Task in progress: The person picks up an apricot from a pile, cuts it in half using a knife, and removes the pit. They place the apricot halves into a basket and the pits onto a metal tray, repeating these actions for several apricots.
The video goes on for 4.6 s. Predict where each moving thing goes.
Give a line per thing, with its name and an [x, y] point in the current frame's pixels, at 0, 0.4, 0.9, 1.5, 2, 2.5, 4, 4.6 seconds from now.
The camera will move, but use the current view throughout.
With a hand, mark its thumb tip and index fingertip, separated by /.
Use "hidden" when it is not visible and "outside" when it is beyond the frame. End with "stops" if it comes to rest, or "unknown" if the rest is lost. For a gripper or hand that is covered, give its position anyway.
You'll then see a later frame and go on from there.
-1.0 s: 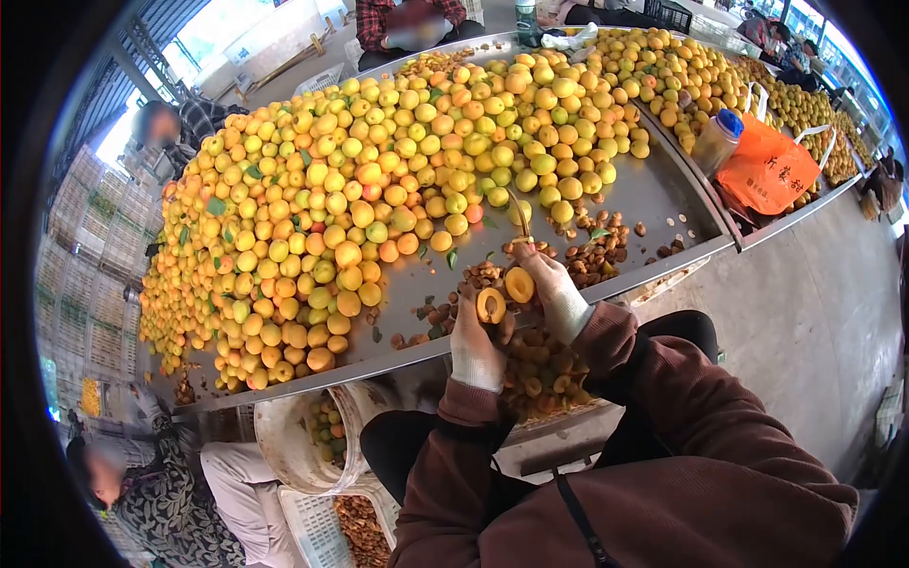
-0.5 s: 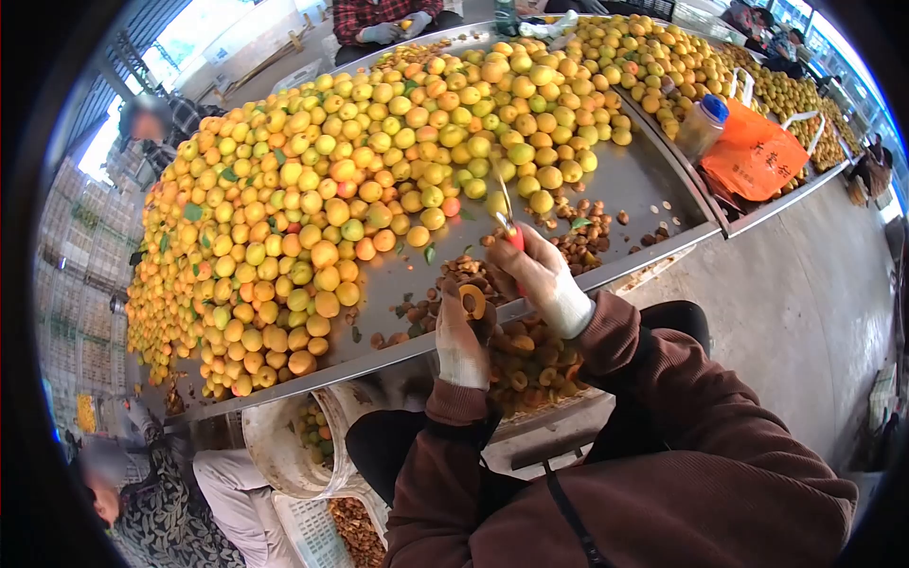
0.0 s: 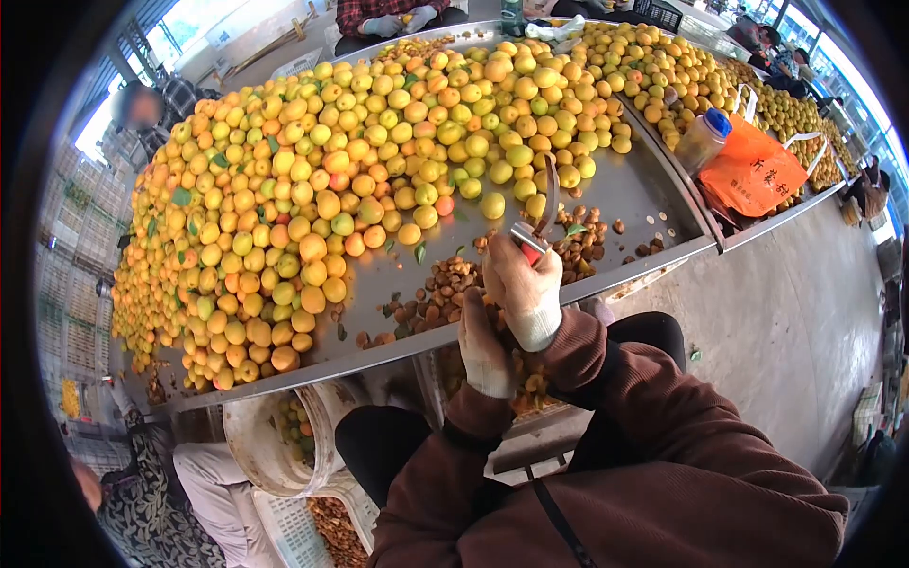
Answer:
curved knife with red handle: [541, 227] [519, 231] [563, 195] [487, 200] [480, 242] [470, 263] [449, 285] [449, 293]
yellow-green apricot: [493, 206] [493, 206] [493, 206] [469, 244] [446, 283] [459, 282] [419, 282] [420, 277]
left hand: [472, 296]/[493, 292] [499, 301]/[485, 283] [462, 274]/[477, 280] [529, 341]/[524, 319] [436, 290]/[439, 267] [430, 275]/[467, 271] [385, 286]/[418, 254] [406, 283]/[433, 263]
right hand: [493, 236]/[498, 246] [480, 240]/[479, 253] [529, 196]/[531, 230] [485, 217]/[487, 193] [472, 255]/[465, 268] [483, 284]/[475, 293] [455, 305]/[459, 306] [449, 312]/[459, 296]

